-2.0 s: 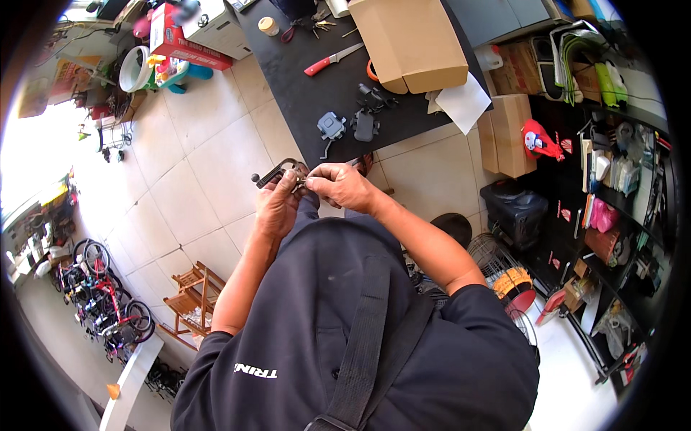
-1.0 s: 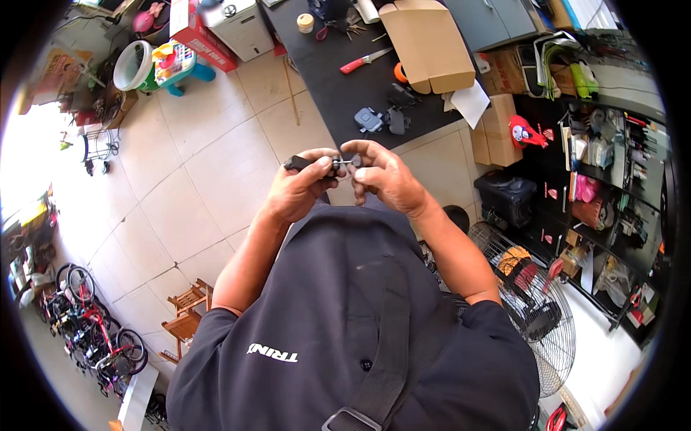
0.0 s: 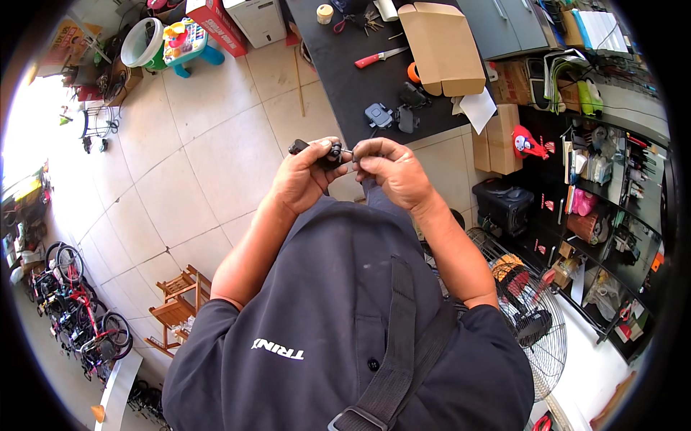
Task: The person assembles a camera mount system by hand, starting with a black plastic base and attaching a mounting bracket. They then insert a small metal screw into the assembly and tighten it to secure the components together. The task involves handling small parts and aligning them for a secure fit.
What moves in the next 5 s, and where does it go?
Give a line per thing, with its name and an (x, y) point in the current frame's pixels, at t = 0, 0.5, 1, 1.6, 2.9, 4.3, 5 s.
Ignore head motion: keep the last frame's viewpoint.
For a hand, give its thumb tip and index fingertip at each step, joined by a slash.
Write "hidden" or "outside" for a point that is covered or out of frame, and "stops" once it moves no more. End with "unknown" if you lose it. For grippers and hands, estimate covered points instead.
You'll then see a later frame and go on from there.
black mounting bracket with ball-end arm: (322, 154) (319, 154) (321, 146) (316, 143) (318, 153) (320, 148) (350, 129)
small black clamp piece with screw: (357, 161) (354, 157) (348, 152) (360, 149) (362, 155) (348, 153) (375, 140)
left hand: (323, 142)/(336, 140) (326, 141)/(337, 139) (336, 150)/(337, 143) (330, 142)/(333, 144) (336, 162)/(337, 148) (337, 158)/(339, 148) (368, 137)/(369, 127)
right hand: (364, 157)/(357, 148) (358, 141)/(351, 146) (357, 149)/(349, 155) (357, 152)/(353, 143) (370, 159)/(367, 147) (350, 163)/(348, 154) (384, 146)/(378, 138)

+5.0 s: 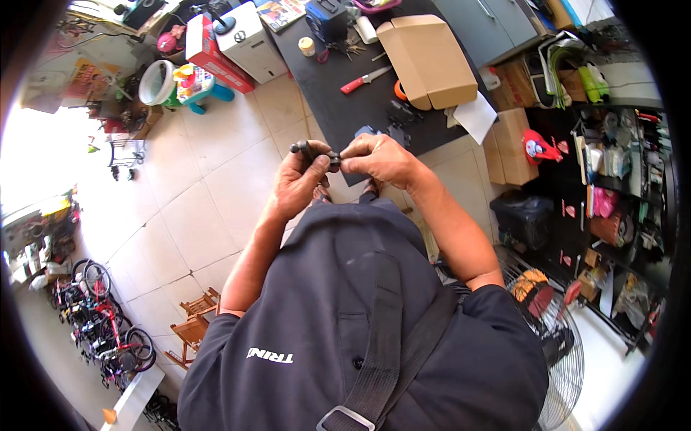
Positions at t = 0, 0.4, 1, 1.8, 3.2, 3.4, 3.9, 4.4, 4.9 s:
black mounting bracket with ball-end arm: (309, 154) (333, 150) (329, 125) (335, 127) (319, 137) (322, 136) (325, 128) (327, 141) (350, 143)
small black clamp piece with screw: (336, 162) (365, 148) (354, 126) (361, 132) hidden hidden (376, 126) (376, 131) (370, 131)
left hand: (324, 159)/(328, 150) (347, 149)/(347, 150) (353, 133)/(345, 127) (361, 130)/(353, 124) (346, 135)/(339, 131) (349, 136)/(341, 130) (352, 132)/(345, 126) (331, 138)/(341, 126) (366, 144)/(360, 129)
right hand: (344, 166)/(341, 159) (358, 160)/(357, 162) (351, 135)/(355, 135) (365, 135)/(361, 137) (355, 139)/(352, 138) (354, 140)/(350, 139) (373, 112)/(364, 123) (374, 114)/(364, 122) (368, 115)/(358, 122)

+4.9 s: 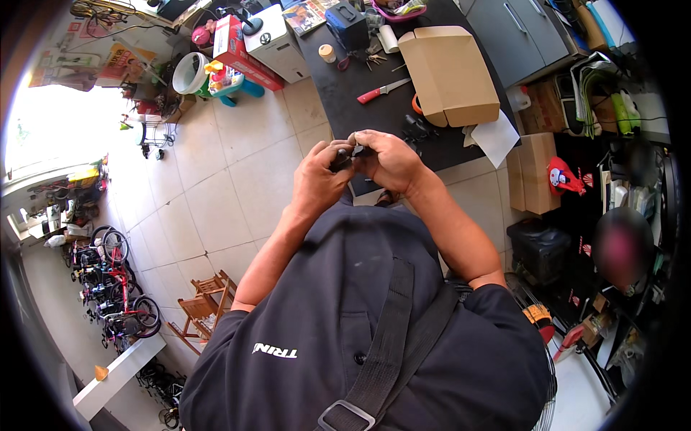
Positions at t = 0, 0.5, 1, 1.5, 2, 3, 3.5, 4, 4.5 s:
black mounting bracket with ball-end arm: (339, 161) (320, 163) (304, 170) (306, 166) (304, 169) (304, 171) (302, 173) (306, 172) (301, 167)
small black clamp piece with screw: (362, 150) (376, 144) (365, 152) (356, 161) (356, 154) (341, 159) (352, 151) (360, 147) (355, 155)
small silver barrel nut: hidden (344, 154) (332, 158) (330, 156) (326, 153) (325, 152) (318, 153) stops
left hand: (354, 163)/(351, 147) (342, 158)/(342, 152) (329, 162)/(333, 153) (326, 160)/(330, 152) (320, 157)/(327, 151) (319, 157)/(322, 152) (311, 155)/(316, 153) (314, 154)/(317, 147) (308, 153)/(314, 144)
right hand: (362, 133)/(350, 140) (379, 126)/(373, 135) (360, 131)/(358, 141) (353, 137)/(347, 148) (355, 132)/(345, 145) (343, 151)/(338, 157) (355, 135)/(343, 143) (363, 127)/(351, 137) (337, 152)/(341, 149)

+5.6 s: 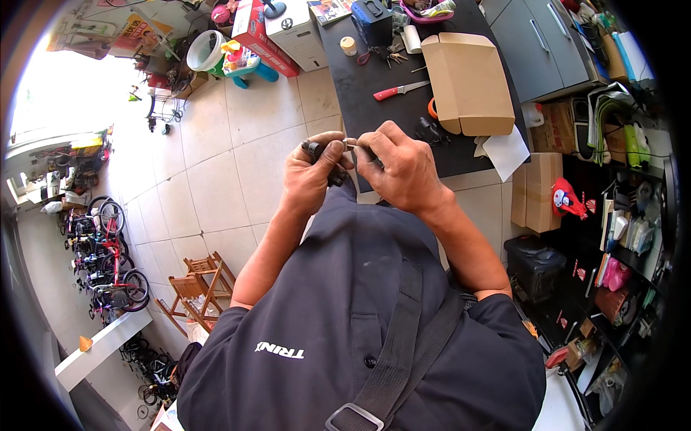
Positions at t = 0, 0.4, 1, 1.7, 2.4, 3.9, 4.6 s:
left hand: (335, 144)/(340, 137) (339, 148)/(343, 142) (332, 139)/(344, 136) (339, 144)/(347, 136) (345, 147)/(350, 139) (354, 154)/(351, 144) (349, 147)/(351, 134)

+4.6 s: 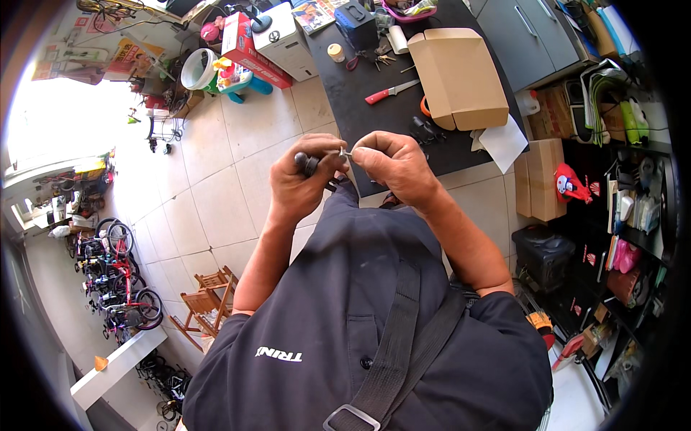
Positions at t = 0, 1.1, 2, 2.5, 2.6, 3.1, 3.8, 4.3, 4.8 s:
black mounting bracket with ball-end arm: (310, 166) (310, 154) (324, 151) (327, 165) (328, 166) (326, 161) (327, 162) (324, 166) (333, 174)
small black clamp piece with screw: (354, 154) (361, 149) (375, 148) (361, 144) (362, 147) (375, 134) (361, 139) (359, 148) (360, 157)
small silver barrel nut: (343, 153) (343, 146) (349, 142) (338, 136) (340, 135) (339, 140) (352, 140) (353, 152) hidden
left hand: (336, 155)/(337, 142) (333, 143)/(327, 141) (343, 141)/(340, 139) (338, 144)/(348, 141) (336, 141)/(346, 143) (341, 148)/(343, 143) (349, 148)/(355, 151) (350, 162)/(350, 158) (352, 172)/(349, 166)
right hand: (357, 154)/(352, 158) (358, 150)/(358, 152) (362, 145)/(360, 144) (351, 146)/(353, 133) (350, 152)/(352, 134) (364, 140)/(361, 128) (365, 142)/(353, 129) (361, 160)/(357, 142) (363, 166)/(355, 150)

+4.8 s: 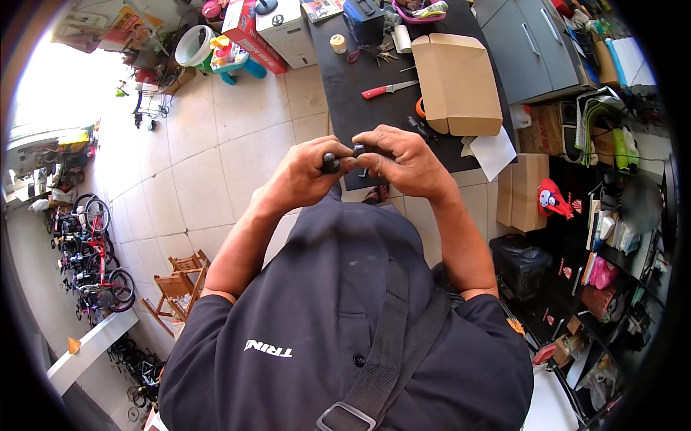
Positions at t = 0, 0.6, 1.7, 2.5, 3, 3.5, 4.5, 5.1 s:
black mounting bracket with ball-end arm: (331, 164) (340, 160) (325, 137) (334, 161) (314, 154) (280, 153) (324, 183) (350, 164)
small black clamp piece with screw: (361, 150) (374, 133) (373, 131) (388, 144) (382, 150) (367, 125) (375, 127) (375, 127)
black plastic holder base: hidden hidden hidden hidden (406, 150) (406, 150) (409, 162) (396, 167)
left hand: (351, 164)/(348, 157) (364, 153)/(365, 134) (352, 127)/(352, 129) (345, 140)/(356, 142) (299, 137)/(316, 139) (282, 132)/(294, 142) (334, 164)/(336, 170) (376, 173)/(379, 158)
right hand: (363, 159)/(356, 142) (377, 143)/(369, 123) (371, 152)/(367, 118) (383, 153)/(378, 139) (374, 159)/(378, 151) (366, 135)/(374, 130) (411, 174)/(411, 172) (401, 194)/(409, 159)

